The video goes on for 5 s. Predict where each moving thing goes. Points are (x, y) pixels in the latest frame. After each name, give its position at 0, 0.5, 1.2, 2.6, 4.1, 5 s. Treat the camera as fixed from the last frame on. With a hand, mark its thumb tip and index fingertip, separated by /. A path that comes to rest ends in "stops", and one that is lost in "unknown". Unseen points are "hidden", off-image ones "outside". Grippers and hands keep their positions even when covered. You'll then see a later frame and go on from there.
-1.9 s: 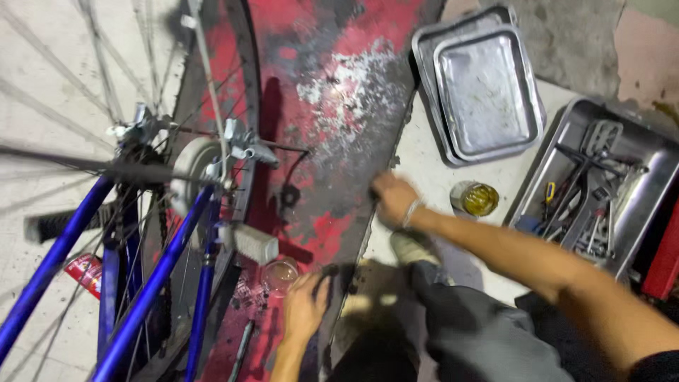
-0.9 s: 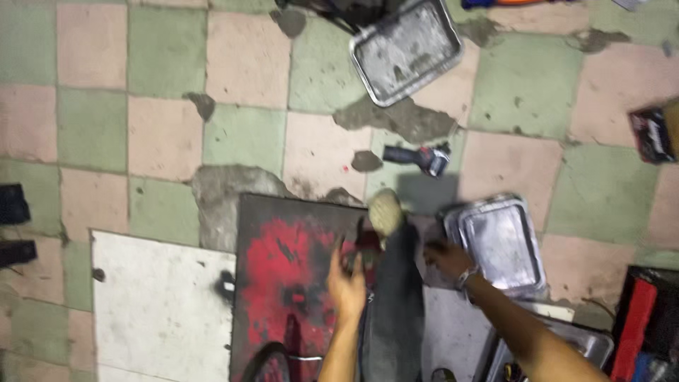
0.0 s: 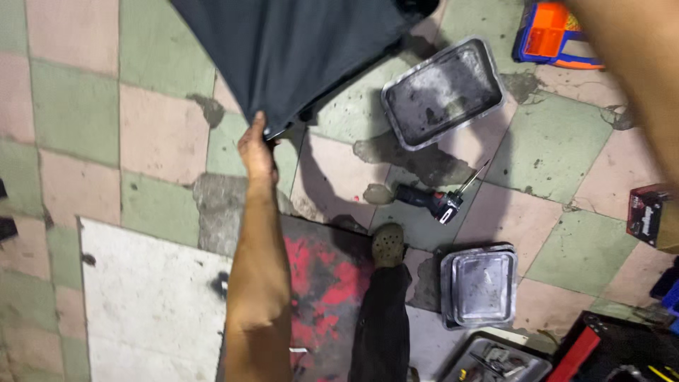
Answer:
black folding fabric chair: (302, 48) (291, 117) (477, 341) outside outside outside
left hand: (260, 116)/(268, 122) (282, 217)/(289, 218) (347, 346)/(354, 333) outside outside (337, 337)/(320, 326)

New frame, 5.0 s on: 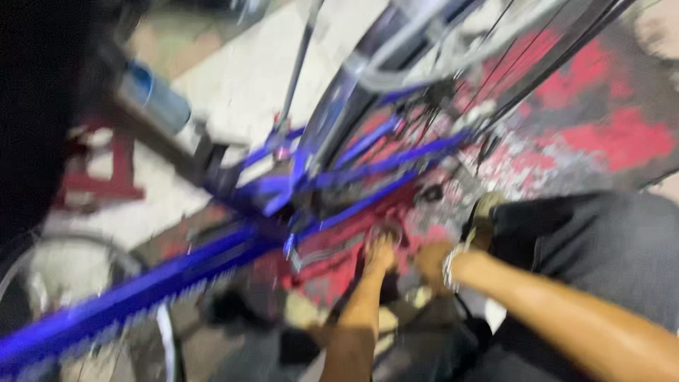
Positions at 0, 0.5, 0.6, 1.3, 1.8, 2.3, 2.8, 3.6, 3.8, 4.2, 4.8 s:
small dark abrasive pad: hidden (387, 247) (375, 248) (372, 140) (361, 145) (364, 138) (364, 130) (368, 121) (371, 136) (376, 131) (368, 136)
left hand: (396, 255)/(389, 230) (388, 254)/(390, 239) (378, 254)/(376, 236) (299, 191)/(279, 171) (308, 185)/(295, 163) (310, 188)/(289, 159) (310, 189)/(286, 159) (312, 189)/(289, 158) (314, 192)/(292, 159) stops
right hand: (435, 283)/(424, 269) (402, 256)/(399, 234) (389, 252)/(383, 218) (377, 144)/(382, 123) (341, 150)/(358, 138) (348, 126)/(357, 124) (340, 132)/(347, 128) (344, 127)/(356, 118) (345, 135)/(355, 126) (349, 132)/(370, 136) (343, 129)/(358, 129)

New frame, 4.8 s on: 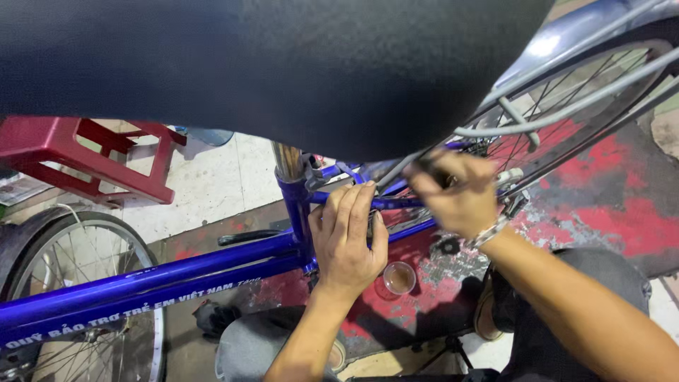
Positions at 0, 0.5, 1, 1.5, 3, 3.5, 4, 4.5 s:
small dark abrasive pad: (433, 172) (440, 166) (433, 166) (417, 172) (429, 169) (421, 180) (418, 183) (433, 166)
right hand: (412, 162)/(423, 164) (411, 161)/(426, 159) (405, 163)/(420, 162) (392, 172)/(402, 165) (408, 161)/(418, 159) (404, 166)/(410, 164) (409, 163)/(417, 163) (409, 158)/(420, 164)

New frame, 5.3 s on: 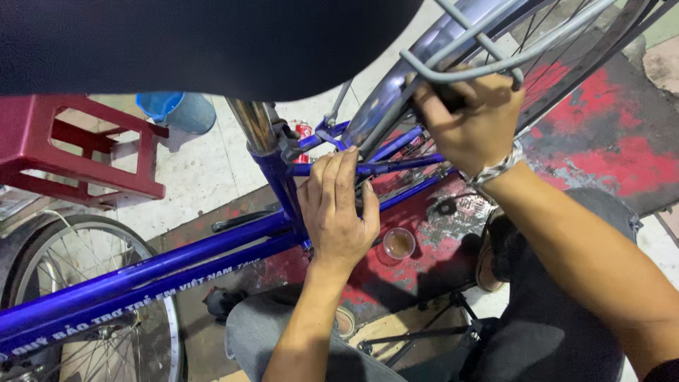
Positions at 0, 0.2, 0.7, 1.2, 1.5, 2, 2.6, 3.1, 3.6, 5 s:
small dark abrasive pad: (443, 95) (409, 136) hidden hidden hidden (431, 149) (411, 129) (426, 110) (418, 128) (441, 82)
left hand: (366, 186)/(352, 150) (369, 182)/(354, 147) (368, 176)/(354, 138) (368, 172)/(352, 146) (369, 178)/(351, 138) (366, 188)/(351, 149) (367, 178)/(354, 141) (369, 177)/(354, 139) (370, 176)/(357, 139) (368, 170)/(354, 134)
right hand: (407, 102)/(413, 109) (391, 126)/(401, 132) (391, 246)/(396, 238) (383, 245)/(386, 247) (394, 247)/(397, 245) (412, 166)/(414, 153) (392, 121)/(407, 123) (395, 116)/(410, 114) (394, 112)/(408, 112) (407, 84)/(418, 95)

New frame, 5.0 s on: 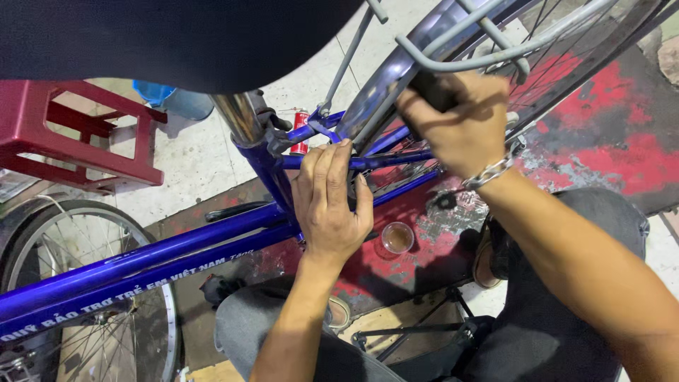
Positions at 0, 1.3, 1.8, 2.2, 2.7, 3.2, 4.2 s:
small dark abrasive pad: (433, 91) (411, 116) (437, 83) (407, 118) (420, 100) (414, 118) (409, 160)
left hand: (360, 177)/(345, 142) (359, 180)/(345, 144) (357, 178)/(342, 144) (356, 177)/(341, 142) (358, 177)/(343, 142) (379, 154)/(343, 128) (395, 151)/(369, 117)
right hand: (398, 93)/(410, 104) (391, 101)/(409, 110) (397, 87)/(406, 96) (385, 108)/(403, 114) (388, 110)/(398, 110) (386, 118)/(398, 112) (401, 152)/(400, 144)

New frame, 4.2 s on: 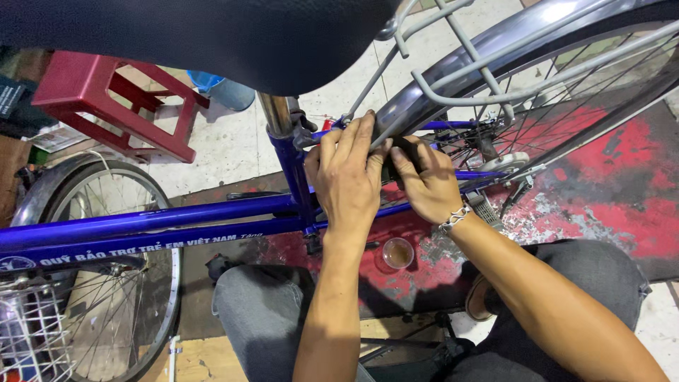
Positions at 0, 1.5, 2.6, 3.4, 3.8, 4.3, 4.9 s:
left hand: (388, 145)/(368, 113) (389, 141)/(371, 121) (393, 137)/(375, 125) (394, 136)/(376, 129) stops

